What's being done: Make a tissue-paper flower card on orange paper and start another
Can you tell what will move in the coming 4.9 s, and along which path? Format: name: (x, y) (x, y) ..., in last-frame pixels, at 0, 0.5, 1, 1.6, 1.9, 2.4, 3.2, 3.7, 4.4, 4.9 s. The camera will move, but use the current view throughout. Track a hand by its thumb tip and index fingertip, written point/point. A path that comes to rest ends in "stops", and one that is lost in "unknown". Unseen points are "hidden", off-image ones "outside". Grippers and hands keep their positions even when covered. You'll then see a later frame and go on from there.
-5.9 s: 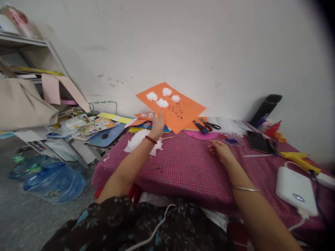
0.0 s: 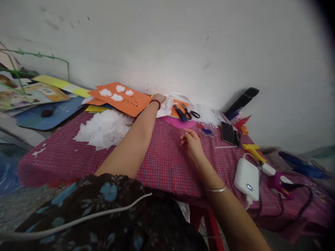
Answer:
right hand: (185, 133)/(185, 131) (190, 141)/(187, 141) (184, 146)/(180, 147) (183, 149)/(178, 149) (182, 150)/(177, 149) (181, 150)/(177, 150) (249, 149)/(254, 146) (242, 138)/(242, 135) (178, 114)/(181, 110) (187, 112)/(190, 110)

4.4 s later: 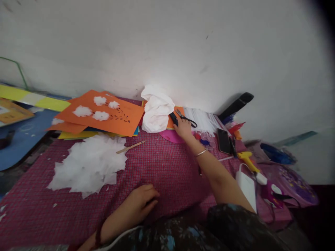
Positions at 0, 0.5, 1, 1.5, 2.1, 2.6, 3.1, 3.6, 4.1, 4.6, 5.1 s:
black-handled scissors: (186, 119) (184, 118) (185, 120) (205, 117) (210, 121) stops
blue utility knife: (173, 119) (171, 119) (171, 119) (171, 119) (168, 117) (190, 113) (196, 118) stops
right hand: (175, 124)/(177, 119) (184, 122)/(186, 118) (186, 125)/(189, 121) (205, 121)/(210, 118) (167, 119)/(167, 113) (190, 117)/(191, 112) (187, 128)/(185, 122) (188, 130)/(184, 125) (189, 128)/(186, 128) stops

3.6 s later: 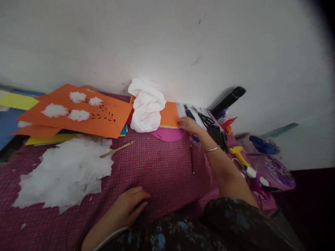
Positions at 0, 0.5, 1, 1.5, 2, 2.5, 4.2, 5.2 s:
crumpled white tissue sheet: (147, 105) (147, 105) (147, 105) (147, 105) (147, 105) (147, 105) (147, 105) (155, 110)
blank orange paper sheet: (167, 114) (167, 114) (168, 114) (168, 115) (174, 103) (185, 123) (186, 227) (160, 214)
left hand: (144, 201)/(151, 201) (144, 202)/(151, 201) (144, 202)/(151, 202) (144, 202)/(151, 201) (146, 199)/(151, 200) (164, 172)/(171, 165) (149, 224)/(161, 212) (166, 124)/(164, 119)
right hand: (181, 127)/(177, 122) (181, 125)/(179, 125) (182, 124)/(179, 125) (182, 126)/(179, 126) (195, 94)/(192, 94) (199, 131)/(195, 132) (195, 182)/(193, 172) (182, 193)/(176, 187)

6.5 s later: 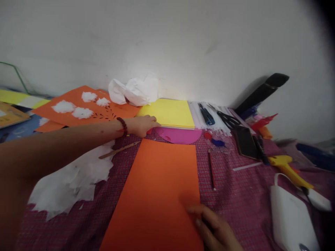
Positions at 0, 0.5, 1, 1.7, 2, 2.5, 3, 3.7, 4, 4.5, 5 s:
red pencil: (211, 169) (211, 169) (211, 169) (211, 169) (211, 166) (231, 159) (178, 160) (182, 172) stops
small red folded paper piece: (150, 130) (170, 108) (181, 105) stops
left hand: (144, 134)/(160, 130) (171, 115)/(179, 100) (184, 204)/(192, 184) outside/(208, 250) outside outside/(195, 241) outside/(193, 241) (180, 244)/(188, 211) (180, 241)/(188, 209) stops
right hand: (195, 217)/(184, 213) (199, 209)/(192, 201) (202, 211)/(200, 199) (230, 211)/(222, 205) (211, 169)/(213, 157) (225, 159)/(219, 155) (183, 153)/(180, 160) (177, 168)/(174, 169) (174, 167)/(171, 168) (177, 169)/(174, 169) (175, 169)/(171, 168)

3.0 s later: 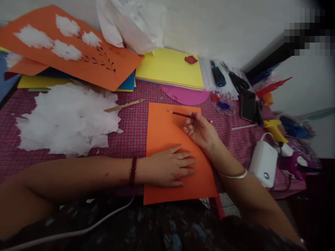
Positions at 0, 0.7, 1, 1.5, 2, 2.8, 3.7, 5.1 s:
red pencil: (188, 116) (191, 126) (190, 126) (194, 126) (191, 126) (221, 114) (214, 132) (231, 130)
left hand: (185, 186)/(195, 173) (186, 174)/(193, 155) (187, 173)/(193, 154) (186, 172)/(193, 154) (186, 172)/(192, 154) stops
right hand: (194, 109)/(189, 117) (186, 123)/(183, 124) (184, 122)/(180, 123) (186, 124)/(183, 124) (184, 124)/(180, 123) (215, 109)/(209, 112) (204, 127)/(203, 128) (220, 118)/(218, 122)

